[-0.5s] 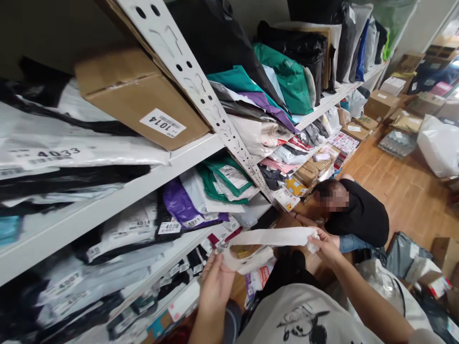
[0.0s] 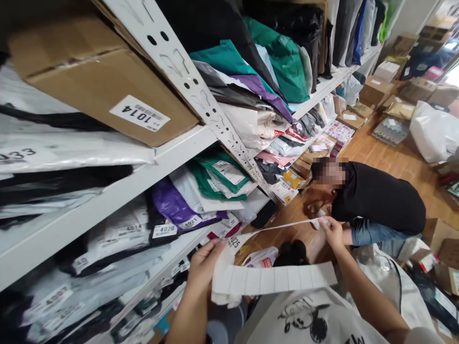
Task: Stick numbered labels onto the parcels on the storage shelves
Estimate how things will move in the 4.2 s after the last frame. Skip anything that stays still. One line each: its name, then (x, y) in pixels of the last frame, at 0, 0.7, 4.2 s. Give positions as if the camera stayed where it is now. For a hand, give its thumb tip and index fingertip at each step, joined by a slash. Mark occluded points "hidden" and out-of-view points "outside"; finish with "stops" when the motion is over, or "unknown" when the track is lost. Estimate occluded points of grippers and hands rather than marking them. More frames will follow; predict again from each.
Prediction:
white strip of numbered labels: (247, 272) (248, 228) outside
left hand: (226, 239)/(222, 245) (238, 220)/(239, 218) outside
right hand: (319, 220)/(319, 219) (258, 257)/(262, 233) outside

